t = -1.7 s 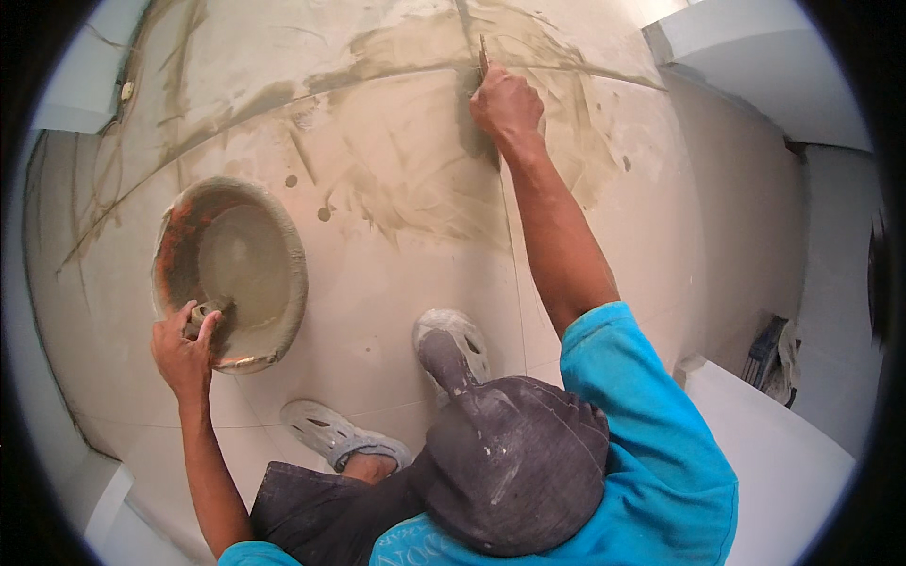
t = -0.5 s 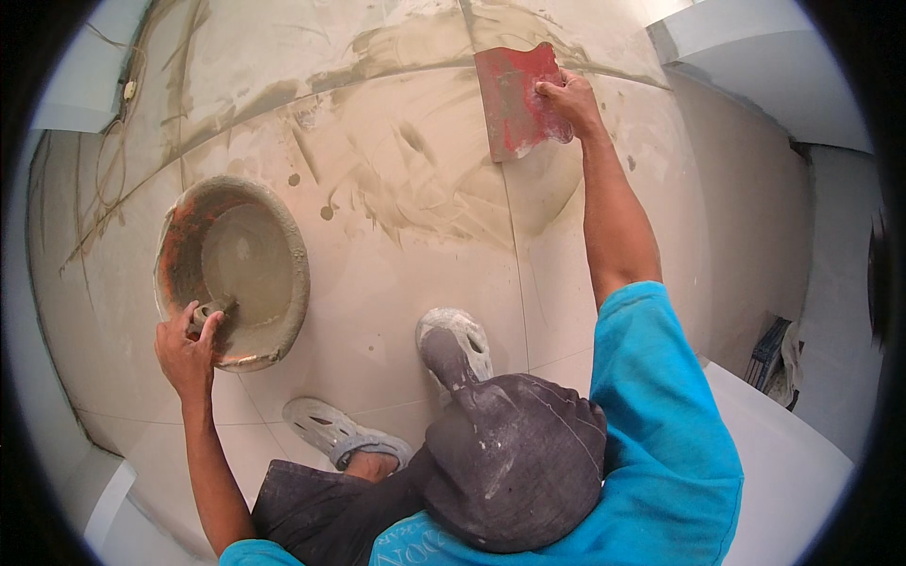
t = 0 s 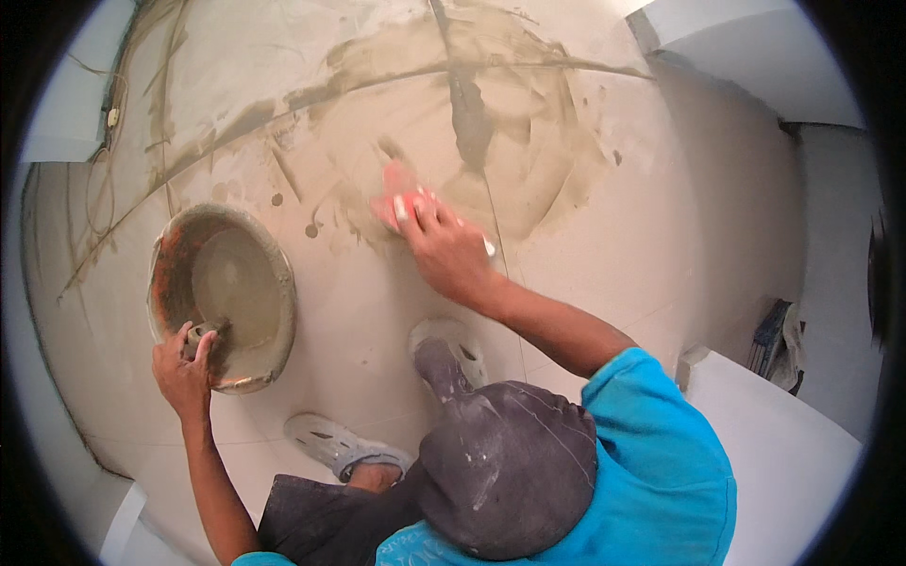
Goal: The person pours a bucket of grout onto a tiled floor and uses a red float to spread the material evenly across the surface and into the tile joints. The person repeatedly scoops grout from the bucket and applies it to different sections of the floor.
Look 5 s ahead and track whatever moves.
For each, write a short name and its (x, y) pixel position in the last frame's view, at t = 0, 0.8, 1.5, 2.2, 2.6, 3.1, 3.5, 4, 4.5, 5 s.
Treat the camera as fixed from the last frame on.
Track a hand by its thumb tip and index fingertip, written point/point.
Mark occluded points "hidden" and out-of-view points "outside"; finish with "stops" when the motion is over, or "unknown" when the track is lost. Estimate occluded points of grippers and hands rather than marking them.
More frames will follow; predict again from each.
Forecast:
red grout float: (418, 209) (506, 90) (459, 99) (457, 81) (530, 116) (476, 88) (465, 108) (507, 100) (473, 107) (433, 185)
small mixing trowel: (208, 334) (206, 338) (205, 341) (206, 335) (209, 278) (231, 317) (205, 281) (234, 290) (223, 262) (221, 298)
left hand: (208, 339)/(187, 328) (208, 341)/(187, 329) (208, 345)/(186, 331) (205, 333)/(185, 322) (216, 281)/(199, 267) (232, 319)/(215, 307) (205, 274)/(189, 272) (224, 285)/(212, 289) (233, 255)/(220, 268) (209, 291)/(197, 311)
right hand: (421, 232)/(407, 199) (505, 72)/(507, 60) (468, 111)/(462, 85) (467, 95)/(465, 73) (529, 103)/(535, 95) (479, 74)/(483, 63) (486, 88)/(484, 78) (528, 81)/(527, 75) (471, 89)/(468, 68) (463, 205)/(447, 181)

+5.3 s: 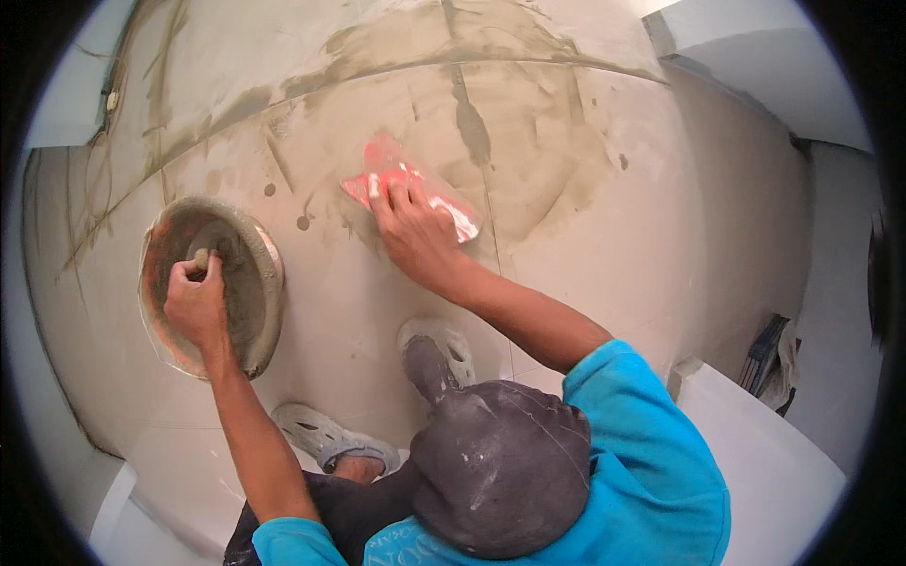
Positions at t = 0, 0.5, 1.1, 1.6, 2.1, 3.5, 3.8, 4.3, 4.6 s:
red grout float: (411, 191) (448, 91) (503, 133) (484, 104) (466, 148) (599, 426) (552, 392) (536, 399) (533, 401)
grout-caked orange bucket: (212, 286) (212, 286) (212, 286) (212, 286) (212, 286) (270, 170) (292, 216) (356, 260) (385, 265)
small mixing trowel: (204, 260) (226, 302) (236, 263) (195, 294) (241, 258) (238, 210) (255, 248) (308, 288) (336, 283)
left hand: (210, 255)/(197, 267) (219, 301)/(213, 319) (243, 266)/(229, 273) (200, 297)/(182, 306) (267, 266)/(255, 257) (230, 207)/(232, 197) (246, 242)/(247, 226) (302, 278)/(301, 257) (336, 273)/(331, 252)
right hand: (396, 216)/(382, 183) (445, 87)/(449, 70) (497, 104)/(505, 79) (485, 83)/(492, 50) (472, 126)/(469, 89) (610, 448)/(630, 432) (561, 401)/(574, 385) (550, 404)/(556, 394) (543, 407)/(553, 395)

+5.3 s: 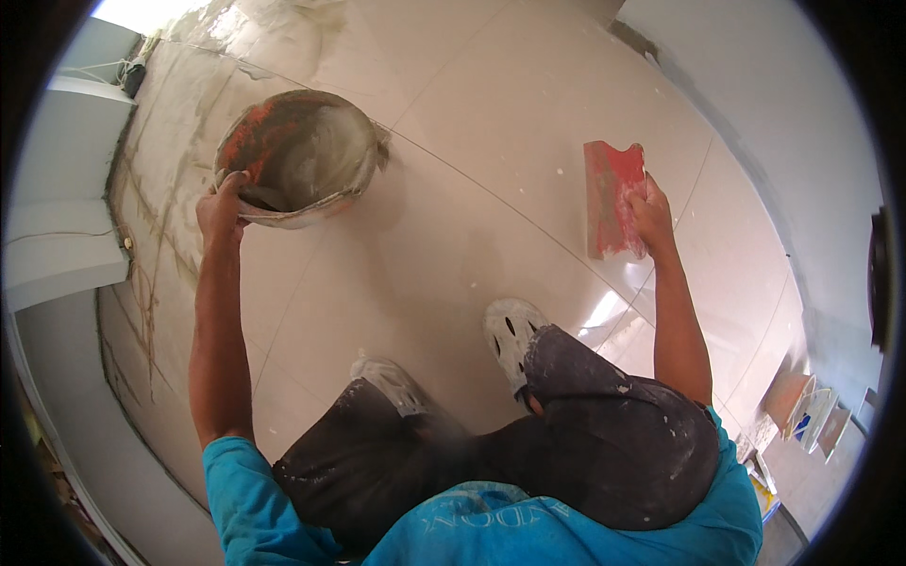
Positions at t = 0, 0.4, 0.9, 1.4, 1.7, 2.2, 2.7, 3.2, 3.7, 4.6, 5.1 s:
red grout float: (613, 200) (608, 200) (610, 205) (602, 200) (600, 200) (598, 201) (597, 201) (596, 204) (590, 204) stops
grout-caked orange bucket: (297, 158) (297, 154) (321, 149) (303, 150) (303, 145) (301, 143) (300, 143) (298, 144) (292, 148) (293, 149) (297, 143)
small mixing trowel: (258, 194) (259, 188) (285, 179) (256, 182) (259, 179) (259, 176) (259, 175) (255, 177) (245, 185) (243, 183) (250, 175)
left hand: (244, 172)/(237, 173) (243, 165)/(234, 164) (262, 166)/(256, 172) (253, 161)/(249, 161) (249, 155)/(246, 155) (246, 152)/(242, 153) (246, 152)/(241, 149) (243, 153)/(238, 151) (235, 161)/(233, 156) (239, 159)/(236, 155) (243, 150)/(237, 147)
right hand: (632, 192)/(630, 172) (628, 192)/(625, 170) (620, 194)/(618, 176) (617, 191)/(614, 177) (620, 191)/(616, 171) (617, 192)/(614, 170) (615, 192)/(610, 169) (615, 194)/(610, 171) (604, 195)/(605, 173) stops

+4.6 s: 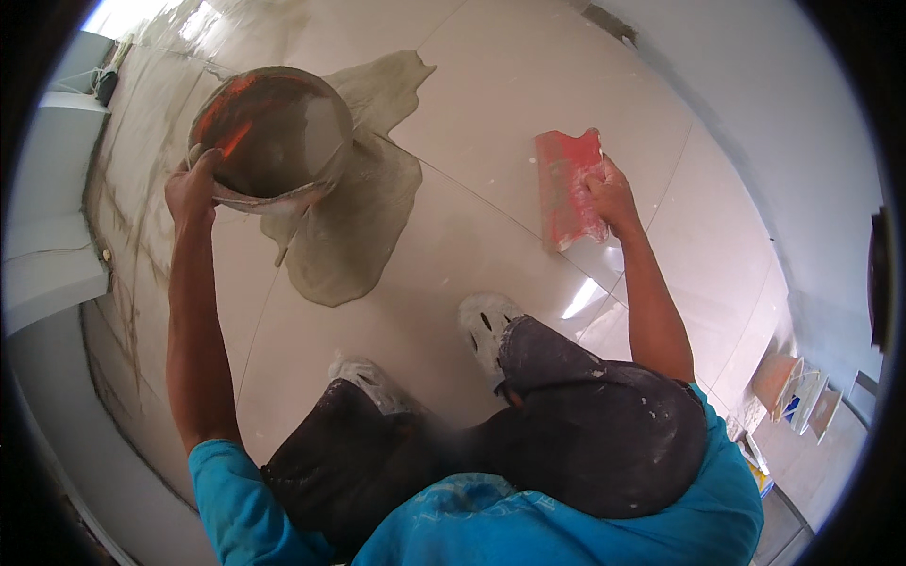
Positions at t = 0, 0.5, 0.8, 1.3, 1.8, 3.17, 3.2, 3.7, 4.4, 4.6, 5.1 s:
red grout float: (571, 187) (574, 186) (574, 186) (573, 189) (570, 190) (569, 193) (569, 193) (570, 182) (369, 351) (367, 355) (312, 287)
grout-caked orange bucket: (270, 139) (274, 132) (275, 132) (277, 134) (277, 132) (290, 126) (290, 127) (282, 130) (196, 250) (198, 277) (208, 290)
small mixing trowel: (221, 175) (227, 167) (232, 165) (231, 160) (229, 163) (238, 154) (238, 154) (230, 165) (190, 297) (199, 322) (216, 330)
left hand: (216, 151)/(212, 147) (219, 141)/(214, 139) (223, 142)/(211, 138) (226, 143)/(211, 139) (224, 139)/(212, 136) (236, 131)/(222, 123) (236, 131)/(222, 123) (219, 141)/(213, 137) (163, 306)/(165, 297) (175, 329)/(175, 321) (198, 335)/(197, 327)
right hand: (588, 178)/(586, 156) (590, 175)/(589, 151) (591, 176)/(592, 151) (588, 177)/(586, 157) (585, 179)/(588, 154) (588, 179)/(584, 158) (588, 180)/(585, 159) (584, 172)/(584, 154) (374, 379)/(353, 363) (365, 390)/(347, 372) (297, 306)/(292, 288)

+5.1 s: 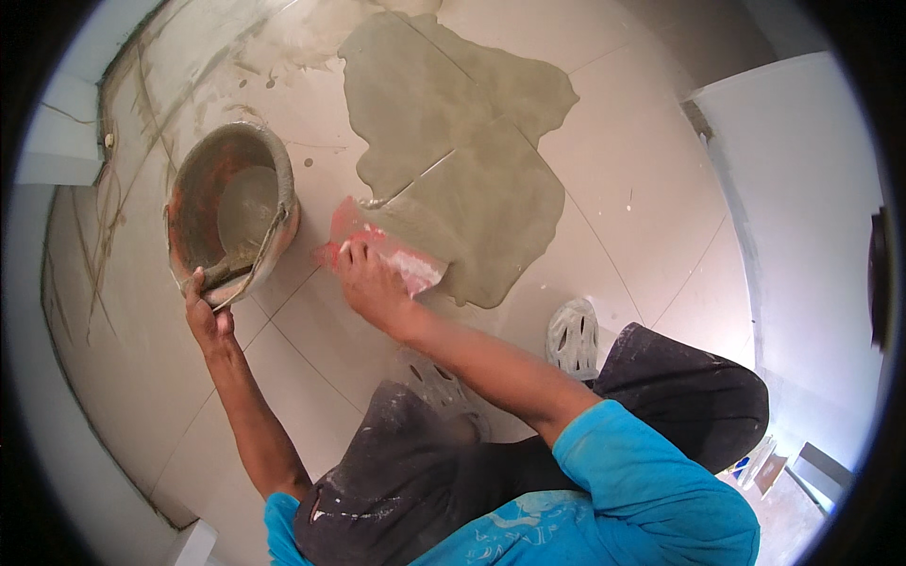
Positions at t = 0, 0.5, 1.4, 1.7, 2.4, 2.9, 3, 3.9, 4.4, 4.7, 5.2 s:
red grout float: (382, 252) (501, 329) (439, 232) (388, 261) (436, 96) (550, 305) (532, 279) (466, 300) (537, 249) (554, 263) (504, 119)
left hand: (199, 266)/(197, 258) (195, 263)/(197, 257) (199, 264)/(193, 281) (201, 260)/(192, 272) (202, 264)/(189, 271) (200, 266)/(182, 265) (203, 271)/(182, 266) (207, 270)/(186, 262) (205, 273)/(185, 264) (204, 271)/(183, 264) (223, 254)/(194, 253)
right hand: (354, 269)/(355, 245) (513, 351)/(492, 329) (454, 250)/(436, 230) (404, 261)/(397, 251) (445, 90)/(445, 85) (563, 343)/(544, 326) (547, 315)/(527, 297) (475, 329)/(456, 305) (559, 267)/(535, 251) (575, 289)/(551, 274) (536, 126)/(514, 110)

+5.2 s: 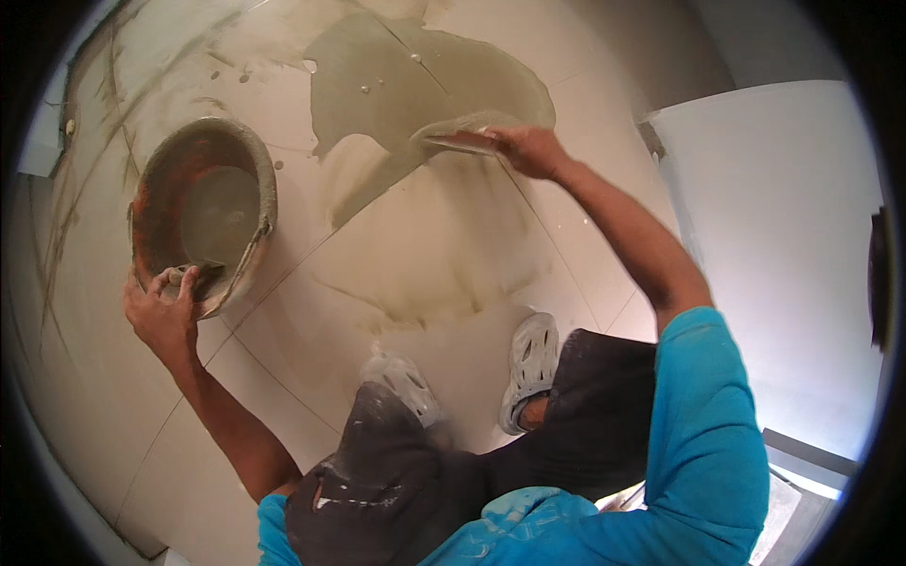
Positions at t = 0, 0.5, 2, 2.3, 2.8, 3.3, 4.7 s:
red grout float: (474, 141) (340, 243) (293, 68) (343, 41) (334, 153) (378, 90) (546, 99)
grout-caked orange bucket: (204, 218) (201, 223) (200, 234) (197, 238) (196, 237) (196, 238) (192, 232)
left hand: (193, 271)/(162, 270) (186, 282)/(153, 286) (180, 262)/(162, 263) (178, 264)/(161, 264) (178, 264)/(159, 265) (176, 263)/(157, 265) (189, 259)/(173, 261)
right hand: (504, 151)/(485, 134) (338, 229)/(335, 215) (292, 44)/(298, 32) outside/(353, 12) (337, 133)/(325, 125) (384, 71)/(380, 61) (560, 90)/(563, 85)

